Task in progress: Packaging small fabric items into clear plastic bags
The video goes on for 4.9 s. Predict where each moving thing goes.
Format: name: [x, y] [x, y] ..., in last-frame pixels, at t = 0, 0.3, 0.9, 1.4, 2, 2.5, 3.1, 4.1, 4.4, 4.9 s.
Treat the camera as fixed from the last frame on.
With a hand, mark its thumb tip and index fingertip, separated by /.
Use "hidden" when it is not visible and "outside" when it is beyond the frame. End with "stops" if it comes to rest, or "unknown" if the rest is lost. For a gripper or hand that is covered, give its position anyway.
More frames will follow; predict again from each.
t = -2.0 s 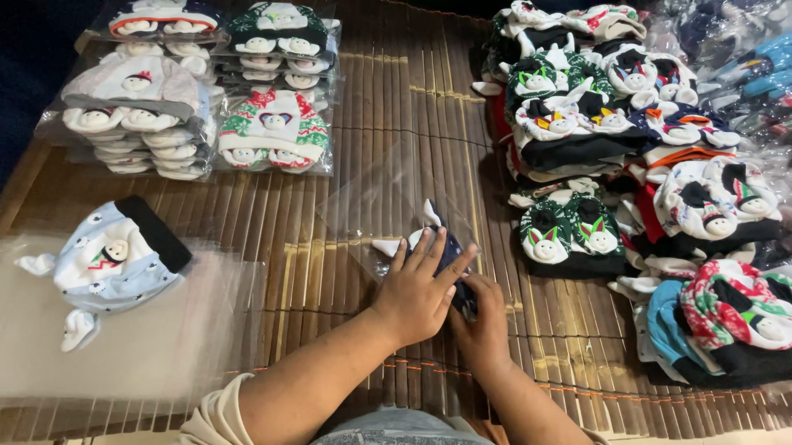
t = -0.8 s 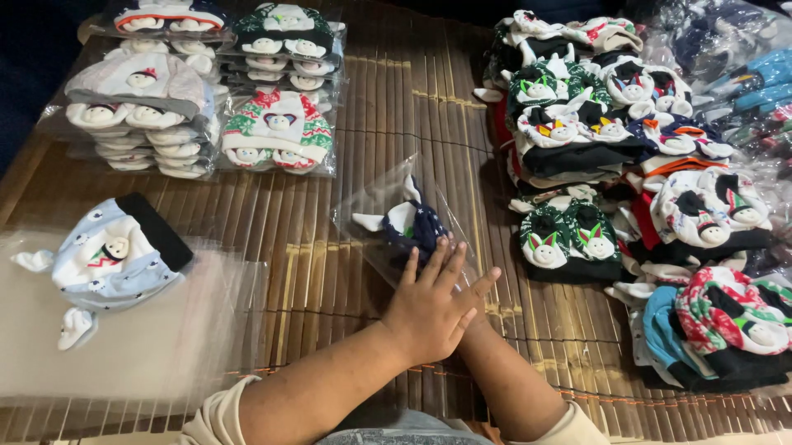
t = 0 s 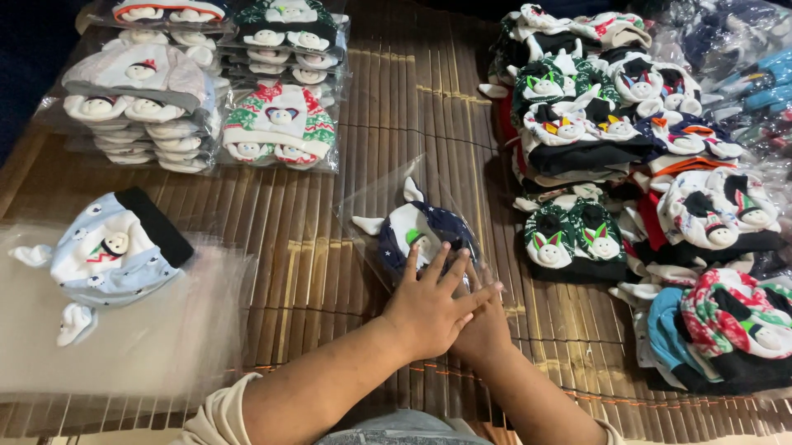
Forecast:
navy and white baby hat and booties set: [426, 241] [420, 236] [416, 227] [417, 223] [415, 219] [415, 219] [421, 246] [422, 249] [420, 254] [420, 245]
clear plastic bag: [418, 232] [417, 232] [420, 233] [420, 233] [421, 237] [420, 237] [420, 270] [419, 276] [420, 279] [419, 264]
left hand: [471, 315]/[499, 286] [468, 313]/[496, 287] [472, 314]/[502, 286] [475, 332]/[476, 303] [370, 256]/[342, 218] [374, 259]/[350, 222] [388, 236]/[381, 205] [420, 257]/[425, 211] [395, 309]/[410, 241] [395, 287]/[410, 241]
right hand: [468, 314]/[466, 286] [464, 322]/[461, 294] [440, 309]/[432, 274] [439, 316]/[426, 279] [515, 230]/[502, 248] [480, 245]/[477, 244] [466, 247]/[474, 239] [423, 255]/[430, 211] [451, 318]/[447, 252] [446, 298]/[444, 252]

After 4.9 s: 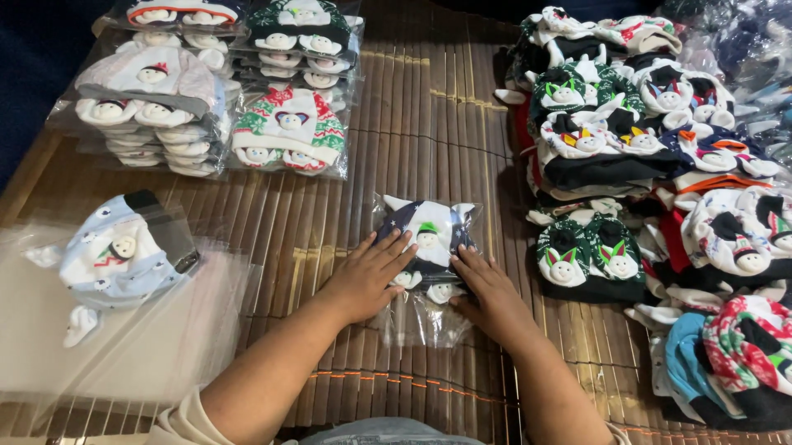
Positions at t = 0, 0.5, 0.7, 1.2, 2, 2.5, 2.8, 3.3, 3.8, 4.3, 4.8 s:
clear plastic bag: [426, 268] [426, 275] [423, 278] [423, 279] [426, 277] [424, 277] [425, 279] [423, 278] [423, 273] [426, 259] [421, 247]
left hand: [400, 290]/[417, 245] [428, 246]/[425, 204] [433, 243]/[425, 202] [431, 243]/[419, 205] [374, 287]/[359, 288] [359, 302]/[363, 307] [364, 300]/[361, 306] [363, 305]/[365, 301] [362, 292]/[364, 290] [369, 280]/[366, 276] [365, 285]/[361, 282]
right hand: [452, 303]/[451, 257] [445, 243]/[450, 211] [435, 241]/[442, 206] [429, 244]/[440, 209] [491, 302]/[494, 298] [489, 315]/[487, 319] [490, 319]/[489, 321] [483, 322]/[483, 322] [487, 316]/[489, 313] [501, 304]/[502, 299] [479, 305]/[483, 298]

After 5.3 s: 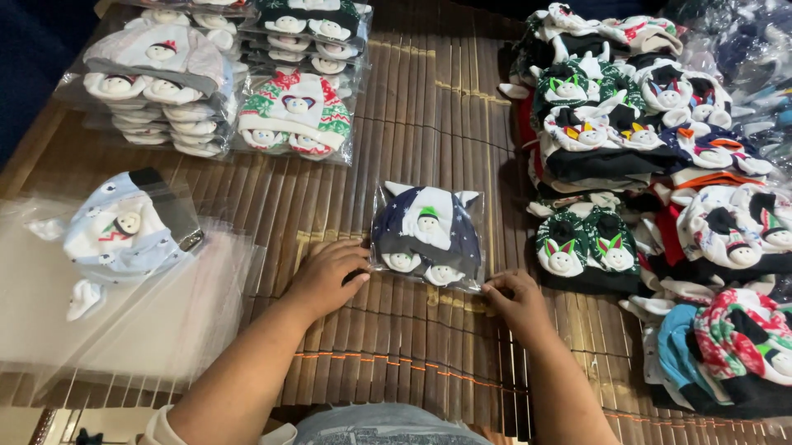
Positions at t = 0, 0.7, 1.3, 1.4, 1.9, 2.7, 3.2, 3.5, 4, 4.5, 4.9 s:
navy and white baby hat and booties set: [427, 234] [432, 249] [432, 247] [431, 248] [437, 253] stops
clear plastic bag: [427, 236] [432, 252] [432, 250] [431, 250] [437, 256] stops
left hand: [366, 276]/[366, 271] [370, 271]/[364, 270] [366, 264]/[362, 263] [366, 263]/[362, 263] [413, 237]/[407, 213] [439, 241]/[448, 205] [439, 239]/[446, 207] [438, 238]/[445, 207] [437, 240]/[442, 210] [434, 224]/[433, 195] [439, 228]/[429, 199]
right hand: [482, 289]/[485, 289] [487, 291]/[496, 297] [481, 290]/[484, 292] [483, 290]/[486, 291] [468, 244]/[480, 227] [444, 241]/[455, 213] [444, 240]/[450, 212] [445, 239]/[450, 216] [445, 238]/[456, 215] [443, 235]/[470, 215] [442, 237]/[470, 215]

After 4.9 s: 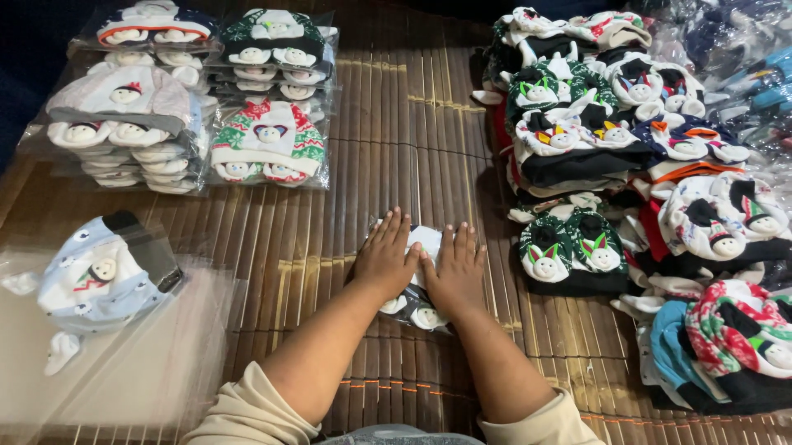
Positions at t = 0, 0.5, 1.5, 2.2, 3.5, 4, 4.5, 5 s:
navy and white baby hat and booties set: [420, 274] [417, 272] [417, 277] [400, 297] [280, 141] [274, 136] [262, 137] [269, 134]
clear plastic bag: [420, 277] [417, 274] [417, 279] [400, 299] [281, 144] [274, 138] [262, 139] [269, 136]
left hand: [418, 246]/[406, 216] [367, 223]/[378, 201] [355, 290]/[349, 292] [358, 290]/[364, 278] [310, 165]/[294, 132] [305, 181]/[305, 147] [269, 183]/[289, 148] [332, 219]/[344, 182]
right hand: [422, 255]/[449, 229] [466, 242]/[470, 219] [404, 333]/[402, 282] [399, 363]/[391, 314] [409, 337]/[418, 290] stops

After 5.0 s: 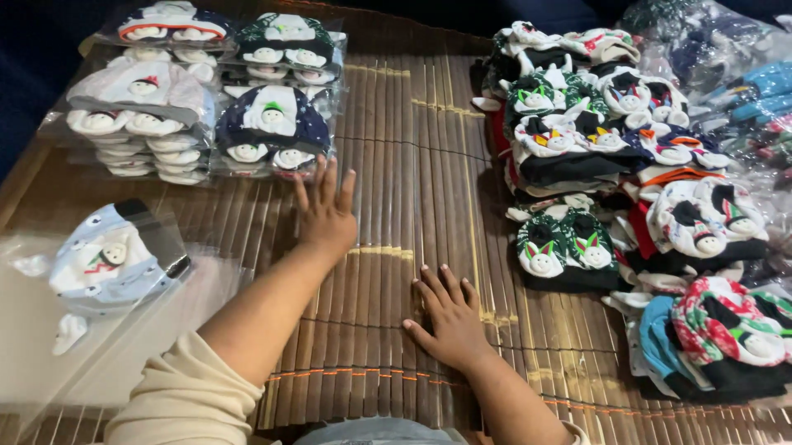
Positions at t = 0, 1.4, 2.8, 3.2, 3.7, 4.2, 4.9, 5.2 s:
green and white baby hat: [567, 256] [574, 253] [411, 245] [412, 266] [405, 265] [400, 270] stops
green bunny bootie: [540, 247] [540, 247] [388, 230] [389, 262] [381, 264] [374, 252] [321, 245] [319, 249]
green bunny bootie: [590, 241] [599, 238] [430, 238] [428, 258] [418, 256] [418, 263] [435, 262] [488, 242]
left hand: [338, 210]/[350, 174] [397, 256]/[400, 235] [377, 228]/[397, 216] [371, 233]/[377, 212] [405, 290]/[396, 242] [361, 287]/[377, 253] [334, 280]/[341, 244] [378, 306]/[374, 264]
right hand: [407, 323]/[420, 280] [582, 286]/[578, 248] [413, 271]/[415, 245] [411, 307]/[409, 276] [418, 299]/[421, 270] [439, 299]/[428, 279] [462, 273]/[454, 265] [510, 260]/[506, 247]

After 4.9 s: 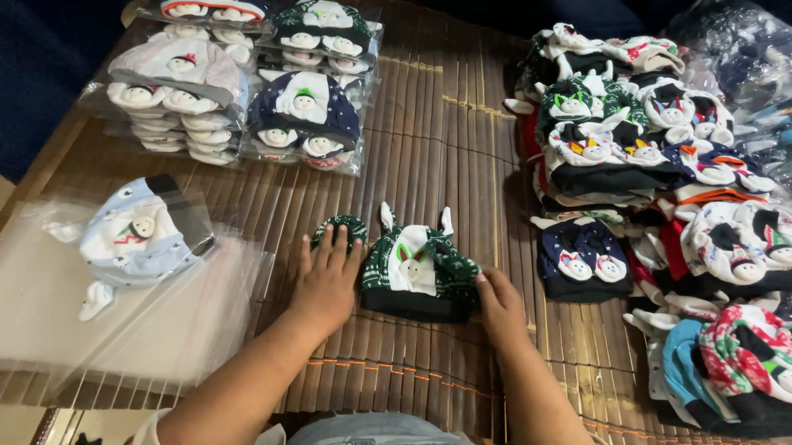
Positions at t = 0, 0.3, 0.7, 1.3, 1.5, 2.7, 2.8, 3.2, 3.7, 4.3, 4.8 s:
green and white baby hat: [417, 272] [417, 272] [417, 272] [419, 268] [424, 254] [428, 226] [429, 228] [426, 254] [426, 263] stops
green bunny bootie: [455, 268] [514, 252] [509, 269] [516, 271] stops
left hand: [349, 277]/[358, 242] [392, 307]/[391, 264] [378, 304]/[393, 265] [384, 287]/[395, 274] [375, 263]/[383, 255] [395, 236]/[404, 234] [397, 237]/[407, 235] [385, 276]/[412, 257] [408, 253]/[405, 221] [415, 257]/[405, 215] [430, 276]/[431, 233]
right hand: [479, 280]/[471, 272] [532, 271]/[528, 257] [483, 309]/[496, 278] [455, 310]/[442, 282] [480, 289]/[467, 269] [458, 269]/[447, 237] [453, 282]/[449, 238] [450, 319]/[446, 272] [422, 314]/[420, 277] [426, 324]/[414, 299] [443, 241]/[449, 227]

